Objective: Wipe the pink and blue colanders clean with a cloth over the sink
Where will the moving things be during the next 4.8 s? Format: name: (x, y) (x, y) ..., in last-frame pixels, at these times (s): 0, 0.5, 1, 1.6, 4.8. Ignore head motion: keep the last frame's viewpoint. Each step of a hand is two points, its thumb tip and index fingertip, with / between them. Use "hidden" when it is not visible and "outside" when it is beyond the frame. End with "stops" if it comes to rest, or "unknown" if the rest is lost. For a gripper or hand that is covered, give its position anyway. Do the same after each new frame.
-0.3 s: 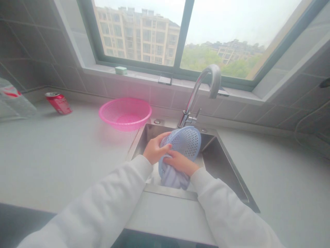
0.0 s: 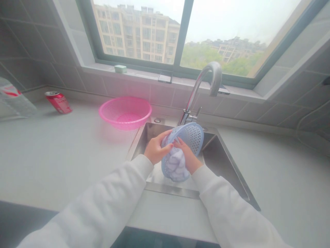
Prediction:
striped lavender cloth: (176, 165) (173, 168) (175, 174) (179, 177) hidden
right hand: (169, 144)/(165, 139) (165, 147)/(162, 142) (163, 153)/(159, 147) (164, 161)/(160, 159) unknown

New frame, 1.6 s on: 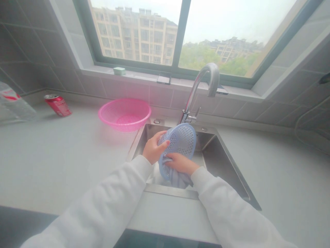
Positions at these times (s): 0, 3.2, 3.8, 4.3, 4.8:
blue plastic colander: (179, 147) hidden hidden (194, 142) (183, 141)
striped lavender cloth: (179, 178) hidden hidden (177, 163) (173, 170)

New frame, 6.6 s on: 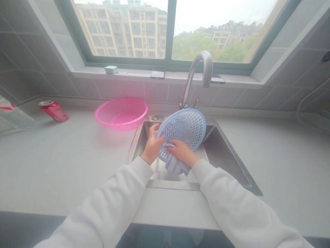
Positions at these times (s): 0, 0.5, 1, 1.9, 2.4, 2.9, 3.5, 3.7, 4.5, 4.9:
blue plastic colander: (181, 134) (181, 136) (179, 138) (177, 143) (179, 140) (178, 141) (178, 138) (179, 137) (176, 139) (176, 138)
striped lavender cloth: (176, 163) (179, 168) (181, 169) (176, 159) (176, 171) (178, 172) (174, 164) (170, 162) (177, 169) (179, 171)
left hand: (165, 136)/(159, 126) (164, 138)/(159, 126) (163, 139)/(159, 127) (174, 150)/(166, 127) (166, 137)/(162, 129) (163, 134)/(162, 131) (162, 133)/(161, 129) (161, 132)/(161, 131) (162, 134)/(157, 127) (161, 134)/(156, 126)
right hand: (167, 147)/(165, 148) (168, 153)/(166, 152) (169, 155)/(165, 152) (171, 140)/(168, 138) (163, 154)/(159, 151) (164, 156)/(162, 155) (165, 150)/(162, 147) (164, 146)/(161, 144) (164, 154)/(162, 153) (165, 156)/(164, 155)

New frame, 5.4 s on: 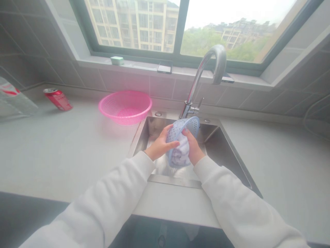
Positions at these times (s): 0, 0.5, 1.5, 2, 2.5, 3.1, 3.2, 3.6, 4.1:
blue plastic colander: (183, 136) (180, 137) (184, 137) (181, 134) (182, 135) (181, 135) (183, 135) (184, 139) (182, 150)
striped lavender cloth: (180, 152) (175, 161) (177, 162) (174, 161) (177, 163) (180, 159) (180, 158) (182, 156) (181, 160)
left hand: (179, 142)/(172, 125) (170, 132)/(166, 126) (170, 131)/(167, 126) (164, 128)/(161, 124) (167, 130)/(163, 125) (182, 150)/(175, 125) (183, 149)/(175, 124) (180, 144)/(174, 125) (173, 137)/(171, 126)
right hand: (180, 129)/(177, 127) (165, 145)/(162, 142) stops

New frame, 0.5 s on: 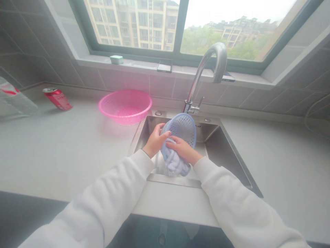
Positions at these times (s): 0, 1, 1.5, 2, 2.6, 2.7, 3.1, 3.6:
blue plastic colander: (180, 136) (184, 137) (181, 134) (183, 135) (182, 134) (183, 134) (184, 139) (182, 150)
striped lavender cloth: (175, 161) (177, 161) (175, 161) (177, 162) (180, 159) (180, 158) (182, 156) (181, 160)
left hand: (170, 132)/(166, 126) (170, 131)/(167, 126) (165, 128)/(161, 124) (168, 130)/(164, 125) (183, 150)/(175, 125) (183, 149)/(175, 124) (181, 143)/(174, 124) (173, 137)/(171, 125)

